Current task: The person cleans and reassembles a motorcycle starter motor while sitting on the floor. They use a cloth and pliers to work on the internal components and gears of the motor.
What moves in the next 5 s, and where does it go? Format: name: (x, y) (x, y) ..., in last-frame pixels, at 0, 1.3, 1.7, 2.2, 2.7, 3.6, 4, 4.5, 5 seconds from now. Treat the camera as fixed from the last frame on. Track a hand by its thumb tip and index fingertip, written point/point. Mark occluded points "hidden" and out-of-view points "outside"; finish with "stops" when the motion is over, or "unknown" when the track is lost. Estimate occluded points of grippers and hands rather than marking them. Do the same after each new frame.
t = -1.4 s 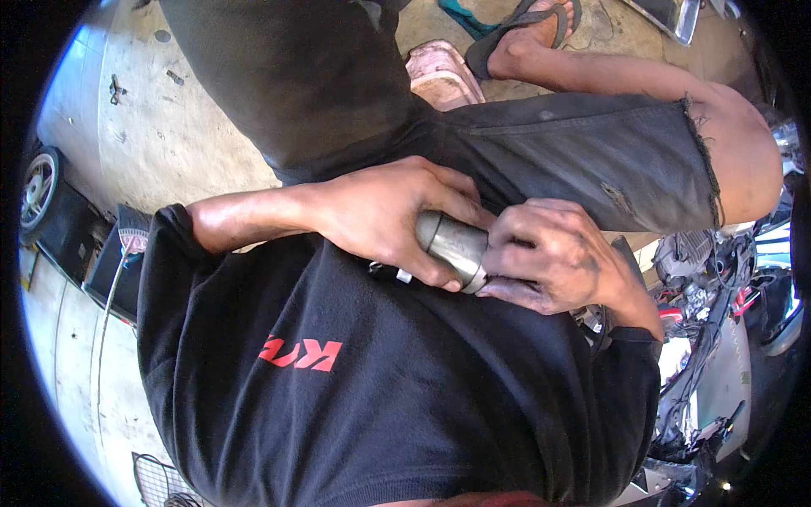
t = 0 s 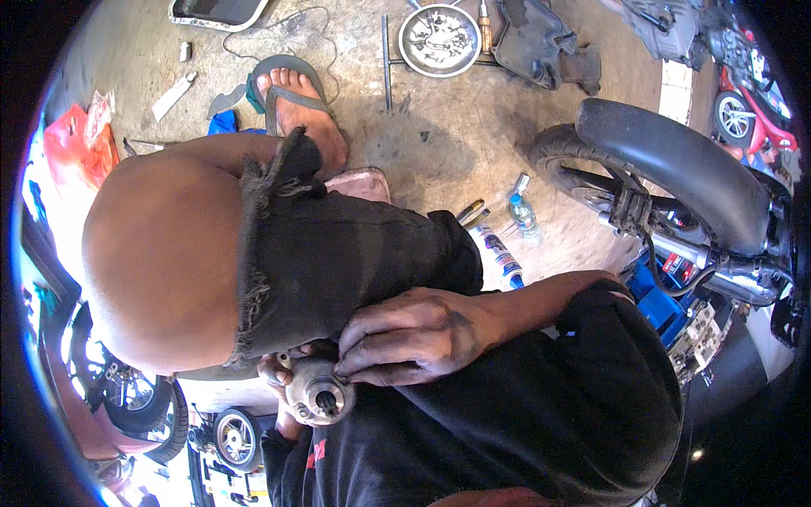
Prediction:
silver cylindrical starter motor: (317, 388) (329, 378) (329, 367) (351, 361) (338, 372) (337, 364) (337, 359) stops
left hand: (278, 365)/(276, 330) (293, 377)/(276, 301) (313, 401)/(289, 335) (361, 385)/(334, 336) (361, 387)/(323, 346) (348, 377)/(320, 341) (344, 369)/(319, 337) (336, 376)/(319, 331) (338, 374)/(321, 330)
right hand: (365, 383)/(351, 367) (390, 391)/(384, 380) (376, 373)/(378, 349) (388, 351)/(380, 342) (366, 361)/(347, 351) (363, 356)/(347, 351) (359, 347)/(349, 341) stops

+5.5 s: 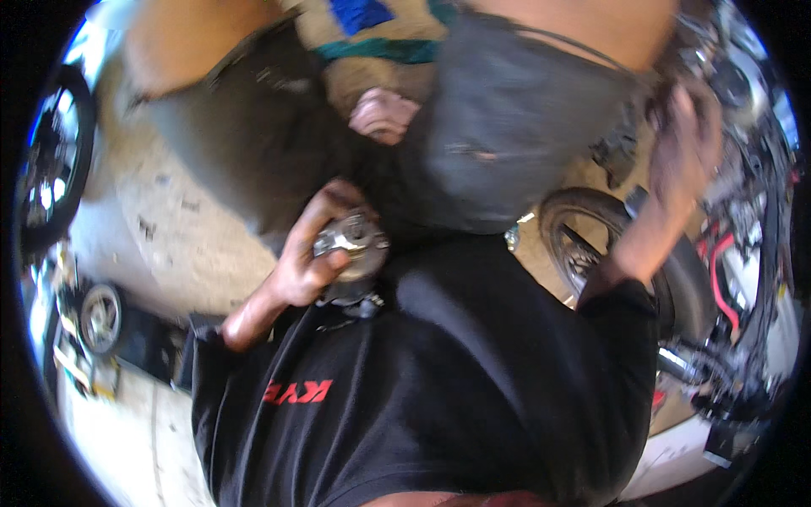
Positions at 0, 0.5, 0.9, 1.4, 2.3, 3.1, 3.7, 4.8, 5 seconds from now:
silver cylindrical starter motor: (354, 253) (342, 249) (362, 248) (360, 253) (353, 259) (367, 287) (379, 288) (361, 292) (365, 277)
wooden-handled screwdriver: hidden (595, 82) (595, 82) (602, 86) hidden (604, 211) (491, 233) (690, 218) (682, 145)
left hand: (351, 257)/(356, 223) (328, 232)/(352, 212) (347, 228)/(365, 219) (348, 233)/(367, 225) (328, 230)/(342, 220) (364, 265)/(380, 243) (370, 268)/(386, 248) (344, 259)/(361, 255) (345, 244)/(355, 232)
right hand: (681, 90)/(671, 85) (553, 98)/(550, 99) (551, 89)/(552, 90) (572, 99)/(578, 102) (614, 102)/(610, 104) (754, 255)/(762, 160) (671, 244)/(722, 94) (785, 277)/(780, 180) (724, 169)/(715, 151)

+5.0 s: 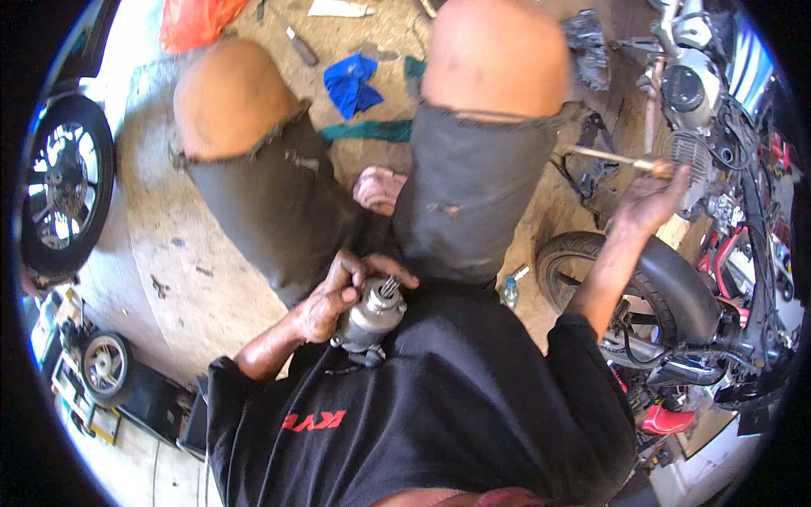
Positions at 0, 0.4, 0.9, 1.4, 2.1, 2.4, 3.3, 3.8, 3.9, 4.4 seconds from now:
wooden-handled screwdriver: (631, 162) (538, 201) (534, 192) (534, 192) (534, 192) (534, 192) hidden hidden hidden hidden
left hand: (354, 288)/(363, 281) (353, 273)/(359, 273) (341, 268)/(349, 276) (336, 270)/(345, 274) (344, 279)/(349, 261) (363, 278)/(375, 264) (378, 267)/(392, 260) stops
right hand: (687, 170)/(676, 158) (545, 188)/(550, 184) (533, 157)/(546, 149) (496, 152)/(504, 141) (393, 305)/(381, 280) (389, 293)/(380, 267) (384, 277)/(379, 252) (385, 272)/(379, 250) stops

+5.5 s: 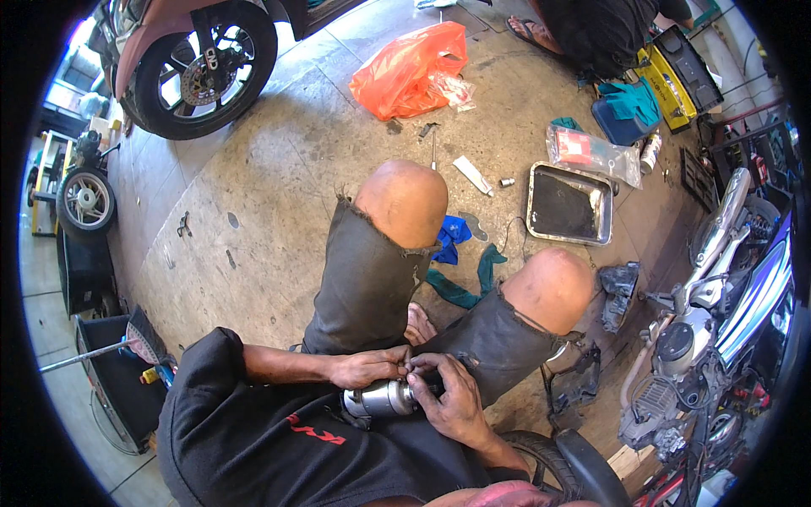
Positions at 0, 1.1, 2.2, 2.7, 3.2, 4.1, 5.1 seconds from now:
left hand: (404, 374)/(408, 375) (403, 374)/(412, 379) (401, 376)/(409, 379) (405, 376)/(410, 379) (407, 371)/(418, 375) (420, 382)/(420, 373) (424, 385)/(420, 372)
right hand: (413, 376)/(419, 362) (414, 377)/(419, 364) (413, 377)/(421, 368) (414, 378)/(421, 368) (413, 391)/(419, 379) (426, 389)/(427, 379) (426, 395)/(427, 380)

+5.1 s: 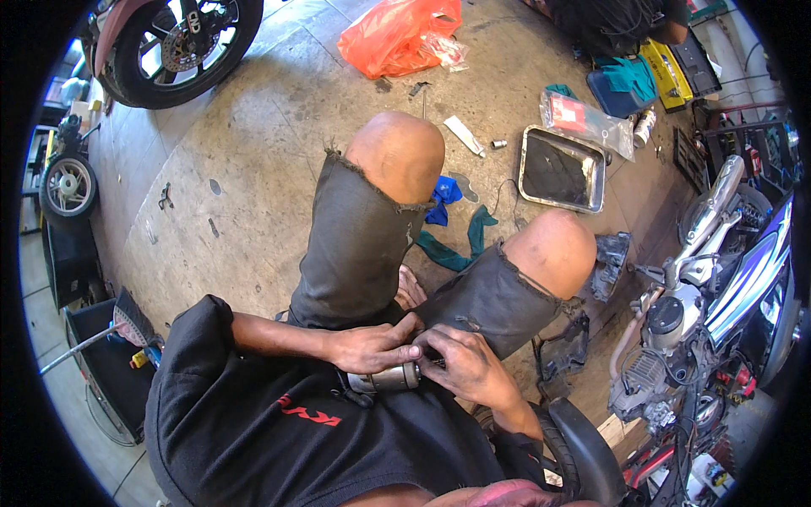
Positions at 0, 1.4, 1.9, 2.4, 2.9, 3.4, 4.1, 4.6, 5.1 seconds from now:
left hand: (420, 352)/(414, 337) (428, 368)/(414, 345) (424, 368)/(416, 346) (427, 372)/(425, 344) (426, 371)/(423, 347) (420, 372)/(431, 335) (415, 376)/(433, 331) (416, 377)/(435, 330) (424, 365)/(441, 329)
right hand: (422, 362)/(423, 346) (421, 373)/(423, 354) (419, 372)/(425, 353) (432, 377)/(419, 355) (424, 377)/(426, 354) (416, 367)/(428, 356) (419, 377)/(422, 355) (419, 371)/(428, 355) (422, 370)/(432, 352)

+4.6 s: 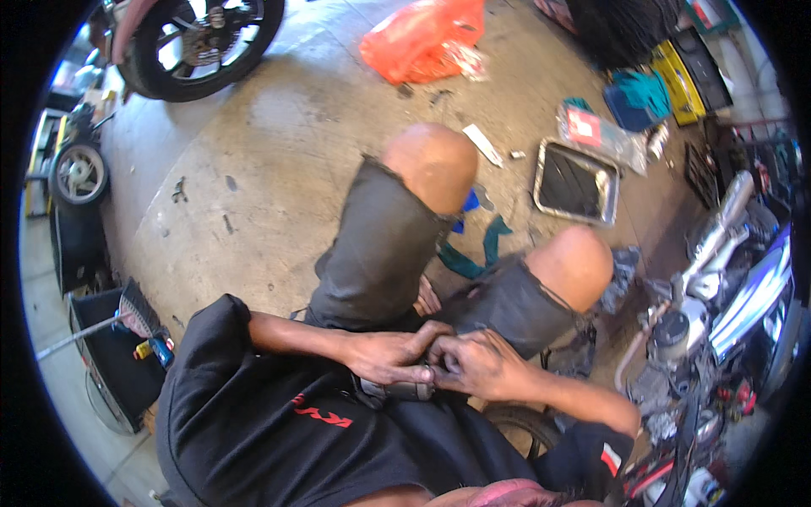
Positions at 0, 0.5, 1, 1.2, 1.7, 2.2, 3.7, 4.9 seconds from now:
silver cylindrical starter motor: (395, 387) (403, 383) (395, 381) (398, 379) (394, 390) (396, 386) (382, 353) (420, 338)
left hand: (432, 381)/(451, 336) (440, 370)/(457, 335) (439, 364)/(456, 330) (441, 367)/(456, 335) (426, 393)/(451, 339) (413, 406)/(452, 338) (389, 364)/(411, 331) (436, 329)/(436, 317)
right hand: (434, 375)/(444, 361) (437, 375)/(448, 357) (441, 364)/(447, 359) (440, 368)/(445, 358) (435, 383)/(442, 368) (435, 383)/(442, 370) (422, 365)/(422, 350) (510, 481)/(500, 489)

